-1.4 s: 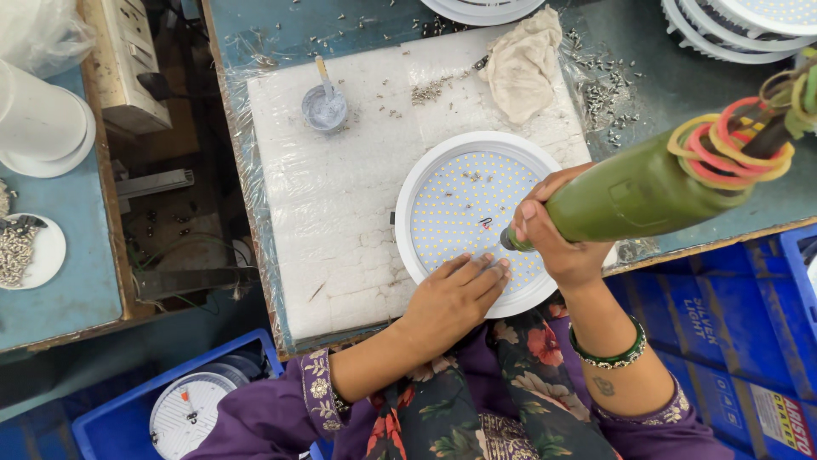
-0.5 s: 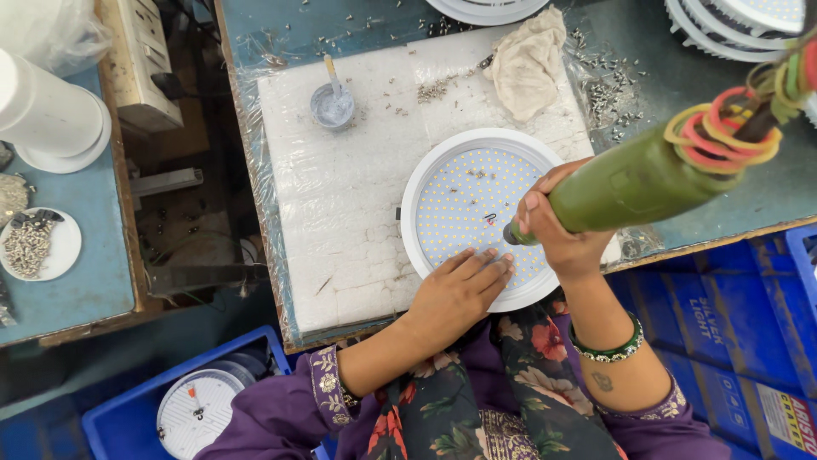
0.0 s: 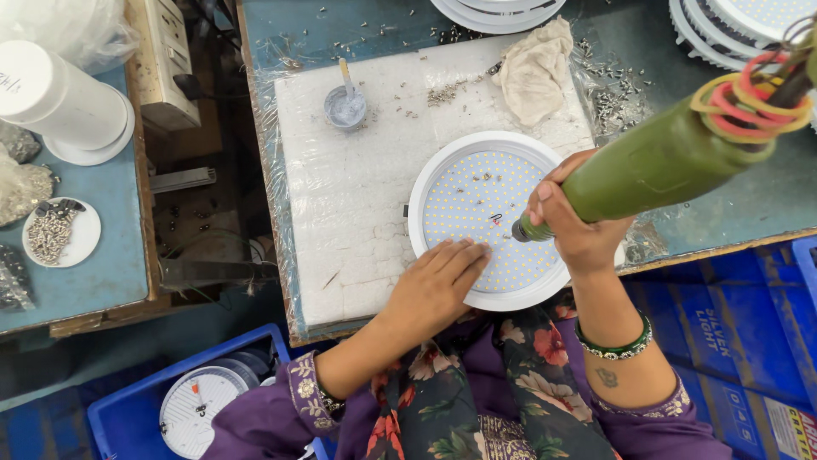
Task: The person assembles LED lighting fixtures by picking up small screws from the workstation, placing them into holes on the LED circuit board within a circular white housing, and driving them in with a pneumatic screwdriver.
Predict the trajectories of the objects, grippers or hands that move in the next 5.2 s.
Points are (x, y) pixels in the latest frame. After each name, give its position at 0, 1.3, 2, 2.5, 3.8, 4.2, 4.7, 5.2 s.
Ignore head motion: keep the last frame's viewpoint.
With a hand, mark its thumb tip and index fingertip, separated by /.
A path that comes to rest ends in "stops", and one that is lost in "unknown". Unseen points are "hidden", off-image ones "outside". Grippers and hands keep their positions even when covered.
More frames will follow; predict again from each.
green powered screwdriver: (651, 166) (719, 163) (754, 169) (767, 168) (761, 212) stops
small metal screw: hidden (506, 239) (506, 239) (502, 236) (544, 262) (542, 263) (545, 262) (550, 255)
left hand: (471, 297)/(487, 256) (482, 309)/(500, 257) (503, 297)/(523, 266) (503, 245)/(502, 231) (541, 269)/(547, 246) (541, 269)/(545, 238) (545, 267)/(550, 233) (547, 258)/(552, 222)
right hand: (546, 181)/(560, 178) (600, 184)/(622, 181) (626, 187)/(648, 184) (623, 194)/(645, 188) (617, 223)/(643, 210) (613, 225)/(638, 213) (621, 227)/(645, 216) (628, 221)/(653, 210)

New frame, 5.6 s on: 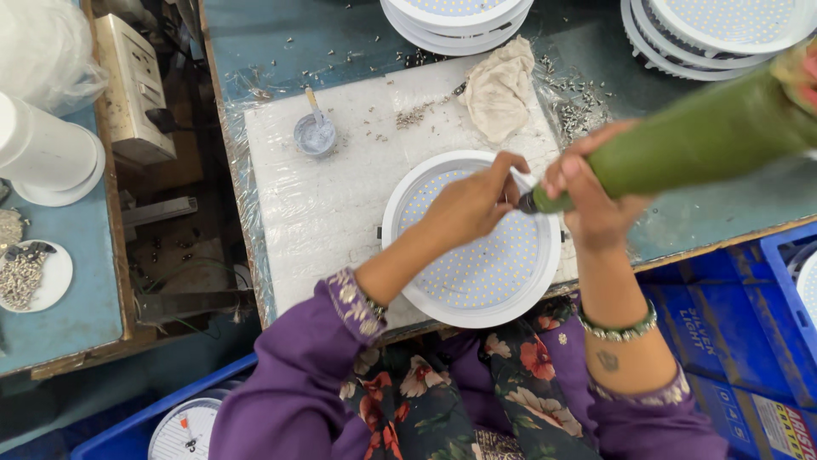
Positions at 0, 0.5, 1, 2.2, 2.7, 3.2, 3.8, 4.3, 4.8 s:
green powered screwdriver: (683, 141) (642, 98) (620, 93) (650, 105) (652, 142) (642, 167) (622, 162) (535, 174) (525, 149)
small metal screw: (513, 207) (500, 190) hidden hidden hidden hidden hidden hidden hidden
small metal screw: hidden hidden hidden (425, 198) (435, 195) (473, 259) (463, 257) (456, 222) (449, 212)
left hand: (509, 211)/(518, 173) (496, 185)/(512, 151) (490, 210)/(494, 155) (443, 172)/(436, 155) (433, 204)/(430, 196) (468, 267)/(470, 247) (463, 262)/(463, 225) (464, 224)/(468, 191) (452, 196)/(463, 173)
right hand: (570, 161)/(593, 149) (544, 124)/(559, 116) (529, 121)/(541, 118) (550, 139)/(569, 133) (540, 190)/(553, 173) (517, 219)/(536, 194) (500, 209)/(519, 187) (508, 166)/(527, 160) (493, 139)/(510, 138)

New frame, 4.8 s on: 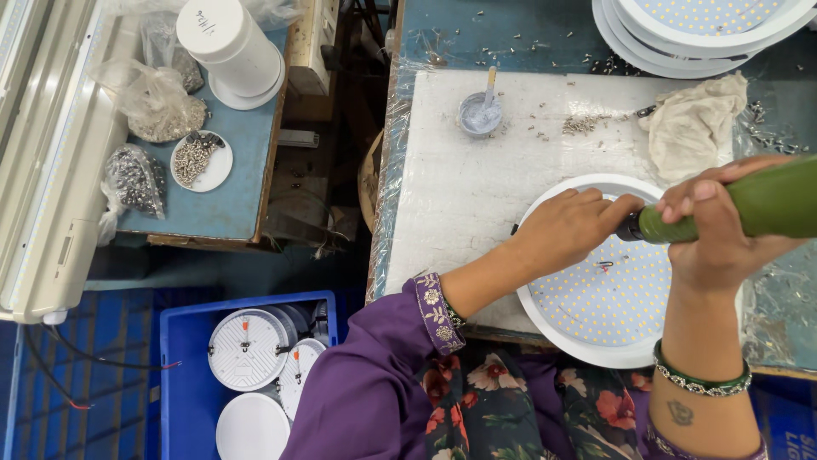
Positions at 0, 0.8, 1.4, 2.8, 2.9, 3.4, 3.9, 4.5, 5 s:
green powered screwdriver: (747, 204) (754, 185) (779, 129) (740, 111) (740, 109) (722, 119) outside outside outside
round white housing with LED board: (610, 270) (610, 270) (610, 270) (615, 272) (615, 271) (618, 270) (622, 269) (654, 291) (637, 291)
small metal screw: (609, 240) (600, 219) (577, 205) hidden hidden hidden hidden hidden hidden
left hand: (609, 222)/(635, 203) (598, 221)/(623, 188) (569, 205)/(596, 165) (566, 183)/(558, 187) (566, 183)/(558, 186) (562, 183)/(557, 187) (562, 179)/(556, 186) (551, 151)/(551, 137) (600, 205)/(581, 189)
right hand: (707, 182)/(729, 187) (696, 170)/(725, 166) (645, 145)/(663, 141) (613, 139)/(631, 137) (612, 139)/(629, 140) (603, 147)/(620, 151) (729, 172)/(756, 164) outside outside

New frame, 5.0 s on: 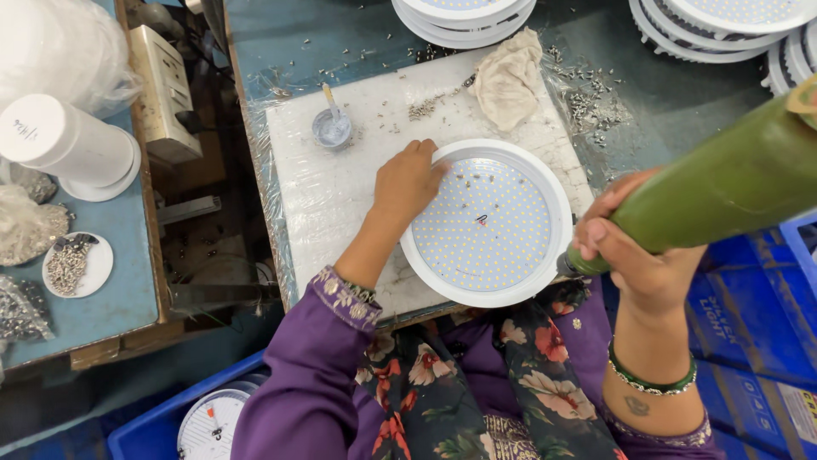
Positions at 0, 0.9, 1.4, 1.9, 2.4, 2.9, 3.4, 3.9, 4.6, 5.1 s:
green powered screwdriver: (715, 185) (692, 200) (693, 197) (640, 192) (624, 197) (619, 197) (616, 203) (583, 181) (556, 189) (551, 190)
round white housing with LED board: (486, 222) (471, 189) (465, 186) stops
small metal screw: hidden (419, 191) (448, 222) (479, 254) (477, 254) (475, 252) (474, 252) (456, 240) hidden hidden
left hand: (449, 164)/(431, 156) (419, 188)/(418, 171) (439, 192)/(437, 186) (474, 255)/(466, 231) (468, 251)/(459, 228) (467, 250)/(458, 227) (467, 248)/(458, 225) (454, 240)/(445, 208) (442, 262)/(444, 219) (449, 275)/(446, 226)
right hand: (597, 223)/(616, 208) (592, 222)/(612, 208) (582, 220)/(606, 205) (529, 213)/(551, 195) (529, 213)/(548, 197) (527, 213)/(546, 197) (526, 214)/(546, 198) (483, 204)/(505, 186) (466, 210)/(483, 195) (465, 209)/(482, 196)

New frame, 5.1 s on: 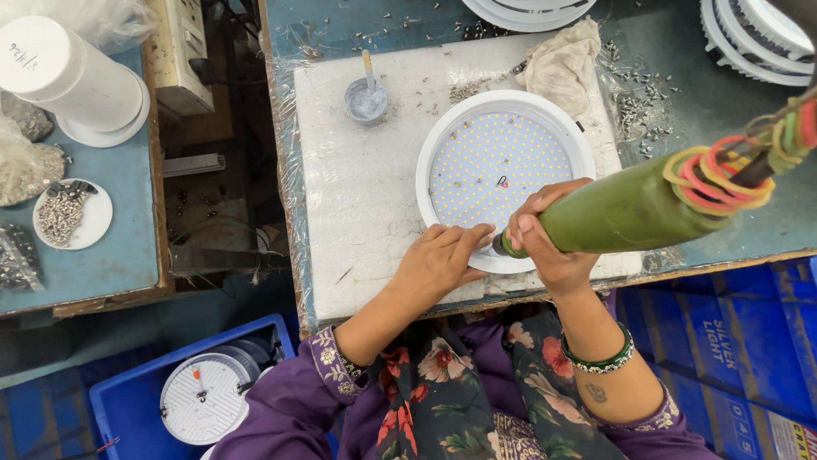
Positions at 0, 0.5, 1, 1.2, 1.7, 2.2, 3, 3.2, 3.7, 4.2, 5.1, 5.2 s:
green powered screwdriver: (625, 207) (627, 208) (650, 214) (659, 211) (689, 204) (708, 202) (770, 196) (767, 199) (777, 197) (744, 206) (692, 218) (685, 219)
small metal screw: hidden hidden hidden hidden hidden hidden (533, 257) (536, 256) (529, 234) (537, 252) (525, 246) hidden
left hand: (482, 276)/(491, 226) (481, 276)/(489, 230) (482, 275)/(487, 233) (479, 276)/(487, 241) (474, 269)/(490, 243) (494, 282)/(496, 246) (519, 285)/(518, 260) (528, 261)/(531, 251) (522, 239)/(523, 232) (532, 249)/(536, 216) (524, 249)/(540, 214) (523, 248)/(538, 213)
right hand: (522, 213)/(545, 202) (522, 213)/(545, 202) (533, 214)/(556, 202) (543, 215)/(568, 204) (567, 214)/(592, 204) (575, 217)/(599, 201) (629, 228)/(644, 206) (732, 272)/(644, 215) (816, 261)/(654, 214) (794, 267)/(630, 221) (739, 274)/(597, 226) (726, 272)/(591, 223)

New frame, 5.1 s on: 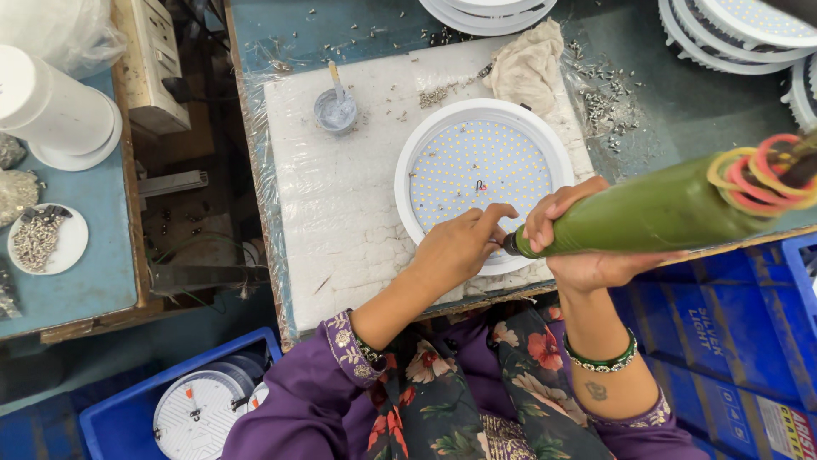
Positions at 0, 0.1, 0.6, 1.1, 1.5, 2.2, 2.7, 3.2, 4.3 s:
green powered screwdriver: (651, 211) (645, 212) (610, 204) (620, 206) (625, 209) (606, 229) (608, 234) (626, 226) (610, 227)
left hand: (498, 248)/(511, 213) (498, 247)/(509, 212) (498, 244)/(506, 210) (495, 242)/(505, 210) (492, 242)/(505, 211) (494, 239)/(503, 210) (491, 237)/(502, 209) (490, 238)/(502, 210) (490, 232)/(499, 204)
right hand: (697, 265)/(563, 223) (684, 263)/(557, 220) (656, 252)/(539, 216) (663, 253)/(544, 219) (660, 256)/(547, 218) (637, 276)/(534, 224) (637, 282)/(537, 226) (656, 275)/(543, 228) (635, 268)/(539, 225)

